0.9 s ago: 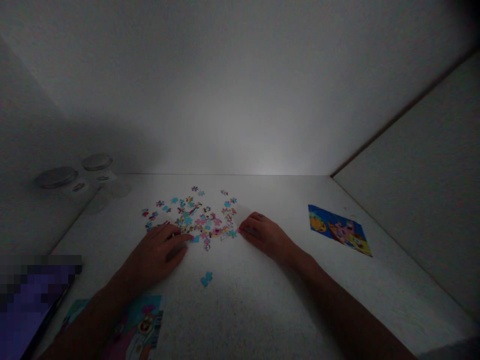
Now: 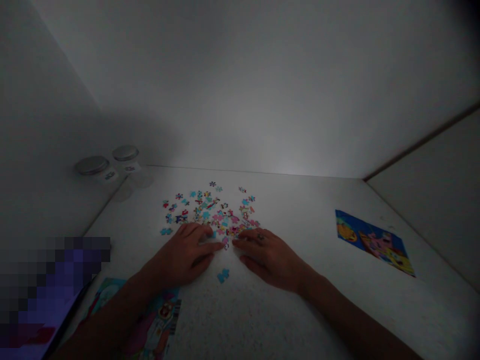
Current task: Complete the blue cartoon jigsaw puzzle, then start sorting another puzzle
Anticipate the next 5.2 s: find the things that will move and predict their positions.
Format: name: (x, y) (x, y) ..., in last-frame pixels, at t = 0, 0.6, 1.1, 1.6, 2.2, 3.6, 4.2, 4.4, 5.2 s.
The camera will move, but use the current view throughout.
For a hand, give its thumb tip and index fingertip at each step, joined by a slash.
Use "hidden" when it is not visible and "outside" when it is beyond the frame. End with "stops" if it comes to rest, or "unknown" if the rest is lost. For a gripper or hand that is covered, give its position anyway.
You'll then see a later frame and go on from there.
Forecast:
dark blue puzzle piece: hidden hidden hidden hidden (171, 222) (171, 222) (175, 226) (185, 252) (221, 272)
yellow puzzle piece: hidden hidden hidden (188, 254) (188, 254) (180, 244) (164, 242) (159, 241) (159, 241)
turquoise puzzle piece: (223, 276) (223, 276) (223, 276) (223, 276) hidden (227, 265) (228, 266) (229, 265) hidden
left hand: (208, 254)/(225, 247) (191, 237)/(203, 235) (196, 253)/(216, 255) (162, 224)/(180, 222) (163, 284)/(175, 266) (170, 273)/(184, 253) (173, 241)/(178, 229) (175, 279)/(188, 258) (183, 262)/(192, 245)
right hand: (245, 258)/(233, 245) (237, 264)/(226, 246) (226, 289)/(214, 262) (224, 285)/(212, 271) (231, 280)/(219, 279) (240, 274)/(219, 272) (240, 275)/(222, 273) (240, 275)/(222, 273) (235, 285)/(218, 271)

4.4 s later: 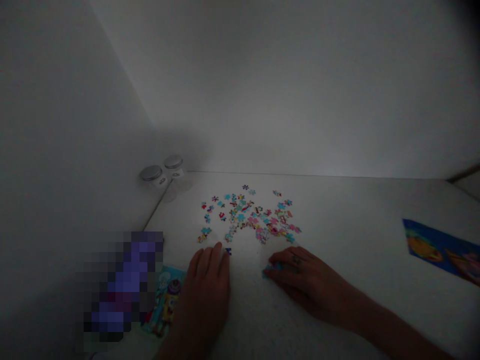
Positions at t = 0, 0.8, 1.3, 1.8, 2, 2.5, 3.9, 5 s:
dark blue puzzle piece: (228, 251) (263, 275) (269, 277) stops
turquoise puzzle piece: (269, 270) hidden hidden hidden hidden hidden (292, 294) (292, 294)
left hand: (218, 276)/(228, 258) (225, 260)/(231, 245) (243, 278)/(255, 265) (236, 245)/(241, 233) (238, 243)/(242, 227) (231, 283)/(251, 265) (247, 247)/(258, 237) (245, 245)/(257, 238)
right hand: (283, 282)/(263, 277) (278, 291)/(259, 274) (276, 292)/(262, 275) (272, 300)/(256, 274) (272, 299)/(255, 272) (272, 296)/(257, 266) (283, 256)/(276, 246) (276, 247)/(268, 241)

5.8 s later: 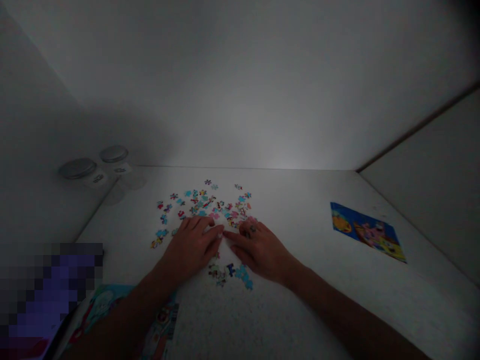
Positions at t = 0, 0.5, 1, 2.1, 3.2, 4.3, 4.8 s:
light blue puzzle piece: hidden hidden hidden hidden hidden (237, 219) (226, 233)
left hand: (217, 237)/(222, 230) (200, 230)/(209, 224) (208, 236)/(224, 228) (207, 235)/(220, 230) (205, 235)/(213, 236) (207, 234)/(215, 236) (211, 240)/(225, 231)
right hand: (234, 248)/(223, 234) (248, 232)/(239, 227) (252, 232)/(241, 228) (267, 226)/(256, 227) (270, 230)/(253, 226) (253, 231)/(239, 223) (238, 240)/(223, 235)

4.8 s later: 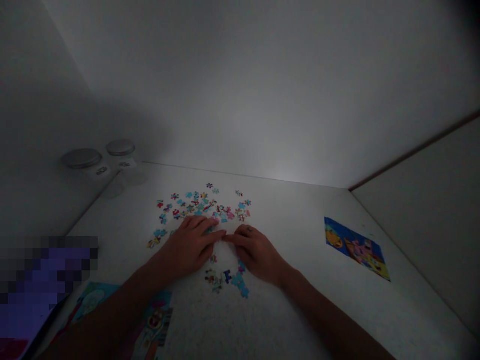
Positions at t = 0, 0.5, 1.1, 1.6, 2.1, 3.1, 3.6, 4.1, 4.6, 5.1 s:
light blue puzzle piece: (225, 238) (229, 240) (234, 252) stops
red patterned puzzle piece: hidden hidden hidden (242, 218) (239, 219) (244, 248) stops
left hand: (211, 244)/(225, 236) (204, 239)/(211, 240) (207, 232)/(216, 224) (208, 232)/(215, 225) (212, 239)/(220, 236) (206, 229)/(214, 223) (205, 231)/(214, 228) (204, 231)/(212, 229) (205, 231)/(211, 230) (210, 228)/(216, 215)
right hand: (237, 246)/(222, 240) (235, 249)/(229, 249) (234, 237)/(228, 221) (246, 235)/(233, 229) (255, 230)/(241, 220) (262, 228)/(251, 226) (259, 224)/(250, 219) (245, 229)/(239, 215) (236, 230)/(232, 211) (252, 214)/(246, 214)

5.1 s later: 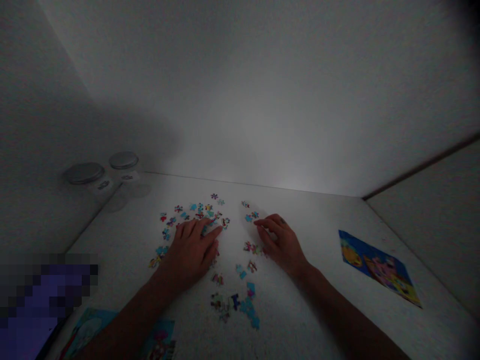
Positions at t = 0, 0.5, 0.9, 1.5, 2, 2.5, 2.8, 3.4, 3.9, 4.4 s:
left hand: (215, 244)/(221, 230) (211, 242)/(217, 235) (211, 242)/(217, 234) (209, 241)/(215, 232) (210, 241)/(215, 232) (206, 239)/(214, 230) (207, 239)/(215, 231) (204, 239)/(213, 230) (204, 239)/(213, 231) (204, 238)/(211, 240)
right hand: (261, 230)/(254, 229) (262, 230)/(250, 220) (236, 246)/(232, 223) (247, 232)/(243, 233) (226, 264)/(222, 231) (262, 217)/(256, 214) (243, 232)/(236, 217) (264, 219)/(258, 218) (260, 220)/(254, 214) (240, 256)/(237, 226)

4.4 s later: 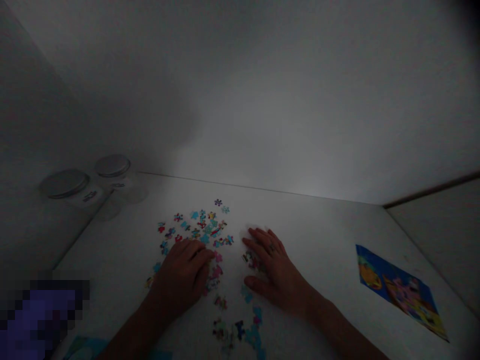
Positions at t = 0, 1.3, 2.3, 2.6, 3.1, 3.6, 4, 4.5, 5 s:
left hand: (205, 259)/(214, 258) (203, 258)/(212, 254) (205, 262)/(217, 256) (199, 256)/(210, 253) (209, 285)/(210, 298) (207, 281)/(216, 289) (207, 279)/(213, 289) (206, 280)/(216, 286) (206, 277)/(218, 282)
right hand: (245, 275)/(243, 240) (257, 262)/(253, 252) (229, 240)/(214, 231) (250, 223)/(243, 225) (220, 247)/(211, 238) (239, 223)/(233, 218) (231, 229)/(228, 226) (233, 223)/(232, 223) (225, 232)/(222, 215)

